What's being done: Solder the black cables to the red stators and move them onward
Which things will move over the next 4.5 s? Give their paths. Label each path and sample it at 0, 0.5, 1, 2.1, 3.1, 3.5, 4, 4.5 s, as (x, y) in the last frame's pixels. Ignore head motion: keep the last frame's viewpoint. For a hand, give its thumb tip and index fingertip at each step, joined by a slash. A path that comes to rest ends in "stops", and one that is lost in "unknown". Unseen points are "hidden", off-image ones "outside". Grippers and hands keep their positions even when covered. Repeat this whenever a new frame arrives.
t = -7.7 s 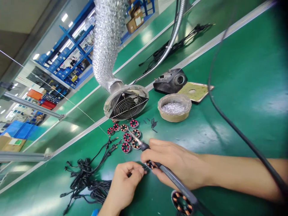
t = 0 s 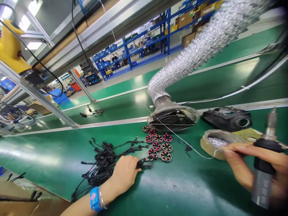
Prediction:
soldering iron: hidden hidden (220, 188) (198, 191) (196, 193) (196, 193) (196, 190) (196, 189)
red stator with copper coils: (166, 156) (166, 156) (166, 156) (179, 182) (179, 185) (179, 185) (179, 182) (179, 182)
bundled black cable: (106, 174) (104, 170) (106, 163) stops
left hand: (140, 167)/(140, 161) (106, 174)/(106, 159) (145, 193)/(150, 170) (172, 174)/(171, 180) (165, 184)/(162, 185) (169, 173)/(165, 177) (173, 180)/(169, 184) (177, 188)/(166, 188)

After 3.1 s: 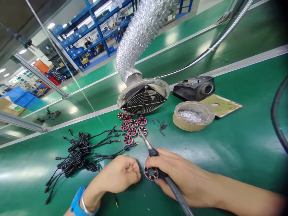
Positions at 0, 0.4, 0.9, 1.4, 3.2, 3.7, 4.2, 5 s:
soldering iron: (167, 178) (167, 178) (167, 174) (167, 174) hidden hidden hidden (180, 182)
bundled black cable: (83, 165) (83, 165) (83, 165) (83, 165) (72, 205) (62, 201) (62, 201) (74, 202)
thin solder wire: (79, 85) (79, 85) (79, 85) (79, 85) (79, 85) (67, 92) (69, 107) (91, 89)
left hand: (138, 175)/(135, 178) (141, 163)/(138, 168) (145, 170)/(141, 175) (149, 178)/(139, 180) (116, 190)/(114, 186) (88, 163)/(92, 163) (85, 160)/(84, 168) (129, 174)/(138, 175)

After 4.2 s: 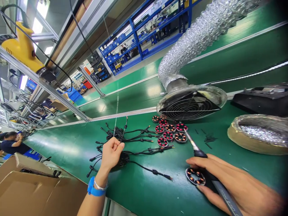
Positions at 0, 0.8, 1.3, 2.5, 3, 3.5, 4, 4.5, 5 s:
soldering iron: hidden (236, 188) (235, 178) (220, 182) (283, 192) outside (287, 199) (286, 205) outside
bundled black cable: (118, 162) (123, 167) (128, 166) (125, 163) stops
thin solder wire: (117, 102) (140, 91) stops
left hand: (124, 145)/(122, 151) (171, 165)/(178, 171) (199, 163)/(189, 174) (191, 165)/(184, 174) (187, 162)/(181, 167) stops

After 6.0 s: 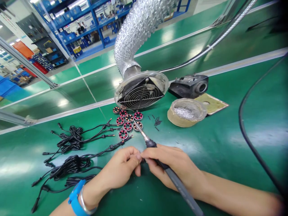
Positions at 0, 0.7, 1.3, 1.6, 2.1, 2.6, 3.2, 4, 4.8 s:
soldering iron: (169, 171) (169, 169) (181, 164) (208, 167) (202, 167) (204, 178) (179, 168) (169, 175) (175, 168)
left hand: (143, 153)/(139, 167) (142, 151)/(137, 163) (140, 148)/(137, 161) (139, 149)/(137, 159) (138, 149)/(137, 159) (139, 149)/(137, 160) (139, 149)/(136, 162) (143, 155)/(138, 166) (142, 151)/(138, 162)
right hand: (151, 158)/(142, 159) (152, 157)/(143, 153) (159, 150)/(148, 147) (178, 161)/(164, 154) (174, 161)/(166, 161) (177, 168)/(163, 165) (156, 152)/(146, 152) (153, 159)/(141, 161) (155, 155)/(145, 152)

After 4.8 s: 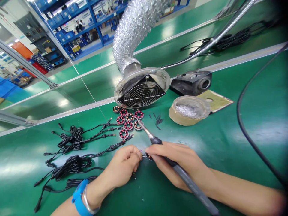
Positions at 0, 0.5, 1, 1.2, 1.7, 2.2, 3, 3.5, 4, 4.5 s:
soldering iron: (178, 169) (214, 184) (212, 185) (209, 187) (237, 159) (199, 161) (166, 162) (162, 165) (170, 169) (176, 159)
red stator with copper coils: (150, 155) (152, 153) (152, 153) (152, 153) (152, 153) (152, 153) (149, 151) (162, 169) (178, 190) (178, 190)
red stator with copper coils: (124, 134) (124, 134) (124, 134) (124, 134) (124, 134) (124, 134) (124, 134) (124, 134) (123, 135) (145, 154)
bundled black cable: (81, 182) (80, 182) (81, 182) (81, 182) (80, 183) (78, 184) (81, 179) (86, 186) (91, 200) (91, 200)
left hand: (143, 151)/(139, 162) (142, 153)/(141, 163) (142, 153)/(140, 162) (143, 152)/(140, 162) (143, 154)/(140, 162) (141, 149)/(139, 158) (143, 154)/(144, 163) (138, 185)/(151, 170) (122, 137)/(123, 135) (137, 157)/(142, 156)
right hand: (157, 155)/(146, 153) (185, 174)/(171, 166) (183, 176)/(169, 171) (183, 175)/(168, 169) (209, 152)/(194, 139) unknown

